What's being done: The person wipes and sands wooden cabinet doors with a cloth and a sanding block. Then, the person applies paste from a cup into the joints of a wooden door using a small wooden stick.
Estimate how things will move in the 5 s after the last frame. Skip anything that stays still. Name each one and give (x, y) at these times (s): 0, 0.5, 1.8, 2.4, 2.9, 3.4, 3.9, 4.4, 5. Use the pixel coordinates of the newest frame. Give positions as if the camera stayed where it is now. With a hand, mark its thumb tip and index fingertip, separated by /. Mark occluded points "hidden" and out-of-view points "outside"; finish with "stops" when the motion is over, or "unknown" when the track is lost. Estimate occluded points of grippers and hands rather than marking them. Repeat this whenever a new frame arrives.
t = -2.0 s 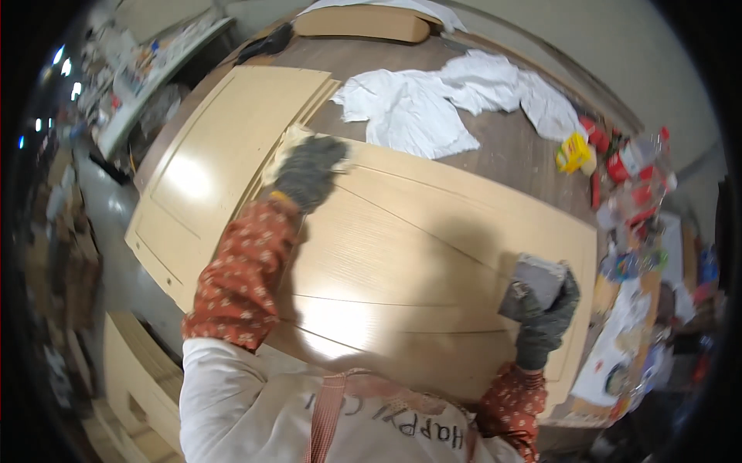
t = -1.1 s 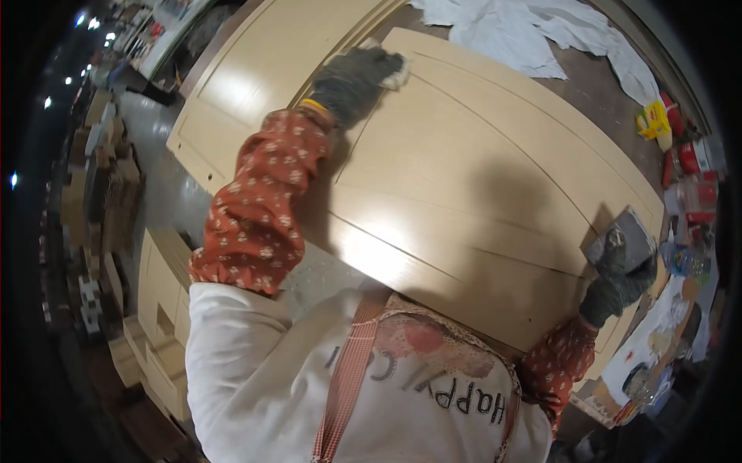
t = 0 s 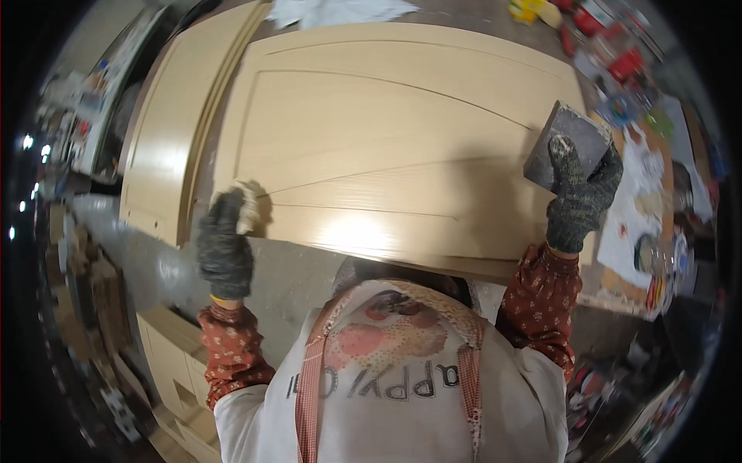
cream wiping cloth: (246, 206) (492, 279) (490, 226) (502, 242) (499, 239) (503, 243) stops
gray sanding block: (566, 148) (609, 296) (570, 256) (548, 274) (576, 265) (585, 296) (573, 276) (574, 280) (593, 275)
left hand: (229, 230)/(237, 194) (487, 237)/(525, 258) (492, 242)/(518, 213) (492, 257)/(521, 237) (486, 254)/(519, 236) (494, 260)/(523, 240) (489, 264)/(522, 241) (492, 266)/(522, 243) (493, 279)/(528, 256)
right hand: (561, 148)/(598, 141) (613, 300)/(625, 298) (546, 261)/(590, 246) (549, 272)/(572, 267) (552, 263)/(573, 270) (572, 283)/(604, 282) (561, 276)/(571, 276) (556, 277)/(587, 263) (580, 294)/(595, 267)

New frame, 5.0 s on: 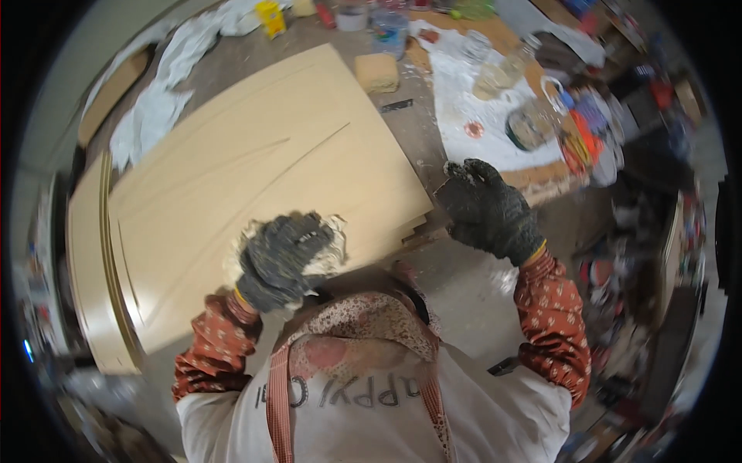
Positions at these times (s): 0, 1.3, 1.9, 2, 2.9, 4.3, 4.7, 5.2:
cream wiping cloth: (304, 249) (271, 259) (269, 267) (268, 266) (268, 266) (379, 229) (294, 281) (158, 323)
gray sanding block: (450, 199) (411, 212) (417, 226) (417, 206) (396, 224) (469, 160) (478, 143) (472, 148)
left hand: (322, 278)/(332, 238) (311, 240)/(288, 216) (307, 232)/(289, 211) (307, 232)/(289, 210) (312, 232)/(288, 208) (441, 225)/(431, 190) (319, 276)/(315, 254) (156, 320)/(152, 322)
right hand: (455, 226)/(441, 191) (427, 221)/(386, 207) (438, 210)/(407, 214) (440, 195)/(407, 187) (431, 214)/(393, 204) (474, 179)/(469, 129) (471, 145)/(475, 100) (454, 121)/(445, 101)

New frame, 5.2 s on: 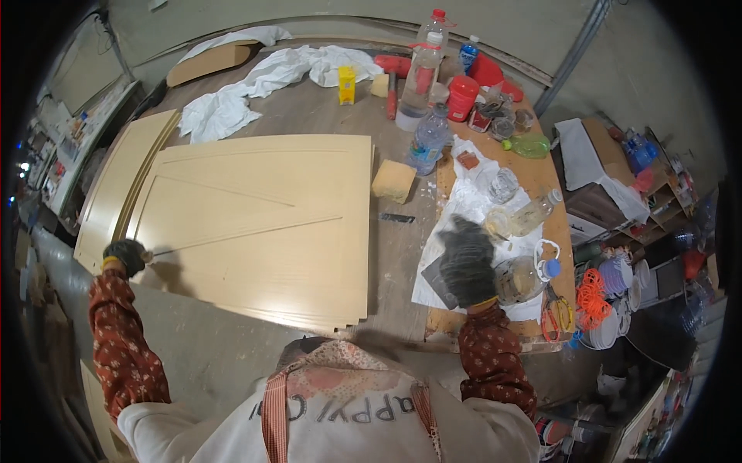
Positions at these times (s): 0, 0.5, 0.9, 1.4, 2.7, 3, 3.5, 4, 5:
cream wiping cloth: (141, 264) (305, 143) (284, 138) stops
plastic cup of paste: (501, 222) (437, 248) (376, 270) (310, 341) (258, 321) (274, 318) (241, 315) (268, 332) (227, 313)
small wooden stick: hidden hidden hidden hidden (213, 311) (221, 315) (209, 311) (226, 306) (262, 295)
left hand: (141, 261)/(138, 260) (284, 160)/(298, 121) (356, 301)/(370, 253) (305, 358)/(274, 313) (211, 325)/(199, 284) (216, 327)/(214, 285) (201, 318)/(198, 282) (211, 346)/(212, 293) (200, 321)/(196, 282)
right hand: (441, 250)/(441, 229) (481, 241)/(489, 204) (328, 284)/(350, 206) (320, 347)/(306, 338) (218, 323)/(215, 316) (222, 328)/(225, 324) (214, 324)/(216, 327) (203, 346)/(198, 332) (269, 328)/(267, 308)

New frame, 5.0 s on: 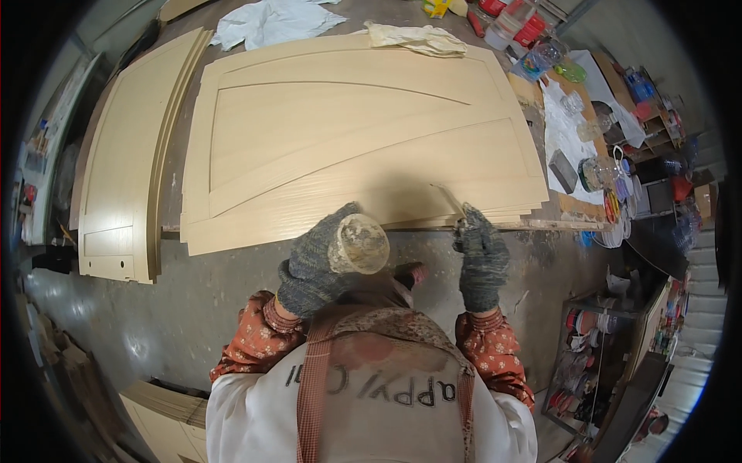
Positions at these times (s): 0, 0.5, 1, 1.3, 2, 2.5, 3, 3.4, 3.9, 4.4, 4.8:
small wooden stick: (449, 200) (437, 200) (437, 203) (438, 201) (442, 199) (438, 195) (445, 192) (443, 192) (441, 196) (446, 202) (443, 219)
left hand: (370, 259)/(350, 209) (365, 259)/(354, 210) (365, 257)/(355, 210) (367, 259)/(356, 211) (380, 264)/(359, 210) (377, 261)/(359, 212) (377, 262)/(359, 210) (371, 261)/(358, 211) (370, 261)/(356, 209) (381, 270)/(359, 210) (384, 276)/(361, 212)
right hand: (466, 233)/(464, 211) (448, 230)/(445, 205) (448, 236)/(445, 209) (450, 232)/(451, 206) (450, 229)/(453, 199) (448, 232)/(446, 197) (456, 226)/(452, 192) (456, 225)/(452, 192) (453, 228)/(449, 196) (454, 229)/(456, 204) (452, 247)/(453, 224)

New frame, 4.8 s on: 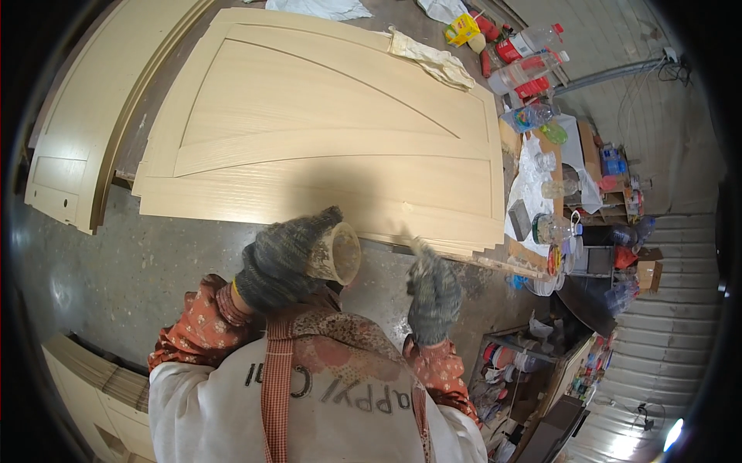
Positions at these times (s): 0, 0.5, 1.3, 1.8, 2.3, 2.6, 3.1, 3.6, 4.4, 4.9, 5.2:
plastic cup of paste: (334, 253) (308, 187) (316, 210) (351, 235) (333, 207) (332, 207) (332, 204) (323, 202) (313, 192) (310, 202) (308, 203)
small wooden stick: (409, 240) (421, 229) (409, 220) (381, 253) (410, 224) (417, 226) (422, 221) (411, 226) (406, 240) (406, 232) (400, 232)
left hand: (340, 282)/(334, 213) (314, 215)/(307, 157) (316, 229)/(308, 165) (348, 237)/(364, 190) (334, 225)/(335, 165) (333, 224)/(333, 164) (338, 227)/(336, 162) (326, 226)/(325, 165) (300, 222)/(343, 173) (292, 227)/(340, 183) (291, 228)/(342, 178)
right hand: (411, 268)/(418, 246) (434, 268)/(439, 249) (431, 252)/(430, 219) (412, 282)/(401, 255) (418, 254)/(422, 229) (423, 257)/(426, 230) (421, 245)/(429, 227) (406, 256)/(418, 225) (397, 264)/(411, 252) (388, 253)/(414, 237) (381, 263)/(409, 235)

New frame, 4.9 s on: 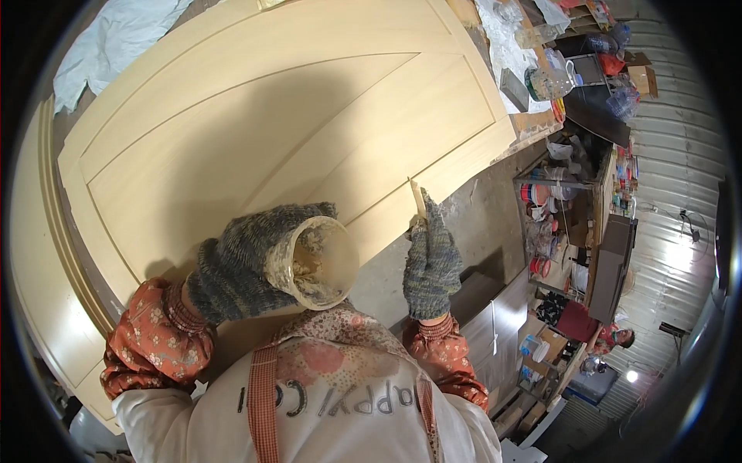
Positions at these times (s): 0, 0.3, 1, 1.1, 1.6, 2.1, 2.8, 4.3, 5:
small wooden stick: (417, 198) (409, 196) (408, 202) (410, 198) (418, 192) (417, 200) (434, 174) (418, 197) (433, 199)
right hand: (413, 232)/(429, 198) (409, 237)/(422, 196) (416, 240)/(421, 202) (419, 236)/(423, 196) (426, 236)/(427, 197) (425, 236)/(428, 200) (468, 184)/(454, 169) (436, 223)/(430, 195) (440, 228)/(443, 203)

